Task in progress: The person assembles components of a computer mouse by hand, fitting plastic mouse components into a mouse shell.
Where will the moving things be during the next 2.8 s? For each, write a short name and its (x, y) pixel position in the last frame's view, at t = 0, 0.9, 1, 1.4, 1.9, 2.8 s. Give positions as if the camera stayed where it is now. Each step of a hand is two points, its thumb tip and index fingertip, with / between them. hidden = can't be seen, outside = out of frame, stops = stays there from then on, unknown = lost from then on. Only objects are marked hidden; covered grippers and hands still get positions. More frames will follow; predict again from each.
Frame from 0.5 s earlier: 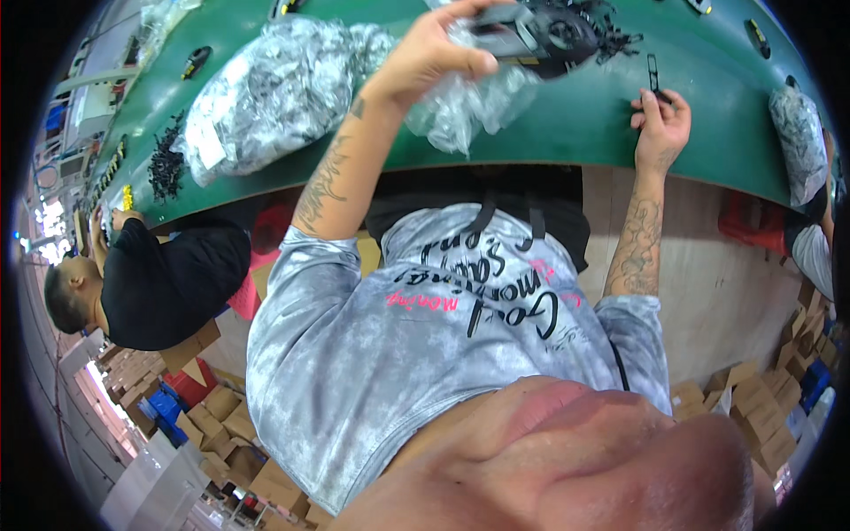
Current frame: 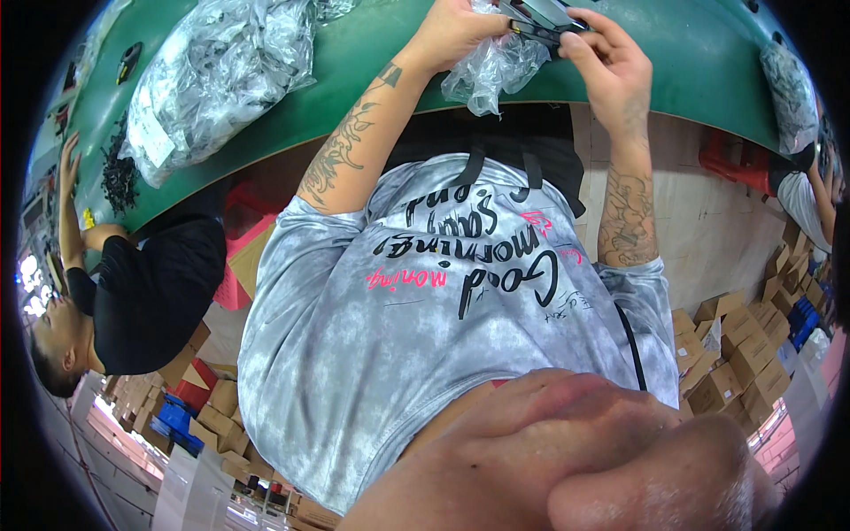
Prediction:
black mouse shell with yellow accent: (537, 21) (538, 23) (539, 23) (539, 21) (539, 29) (546, 39)
left hand: (509, 25)/(513, 2) (516, 12)/(513, 13) (517, 13)/(516, 13) (511, 11)/(517, 11) (510, 10)/(514, 14) (533, 46)/outside
right hand: (573, 38)/(571, 18) (554, 26)/(567, 14) (553, 19)/(574, 7) (529, 16)/outside (542, 37)/(553, 1) (574, 13)/(564, 4)

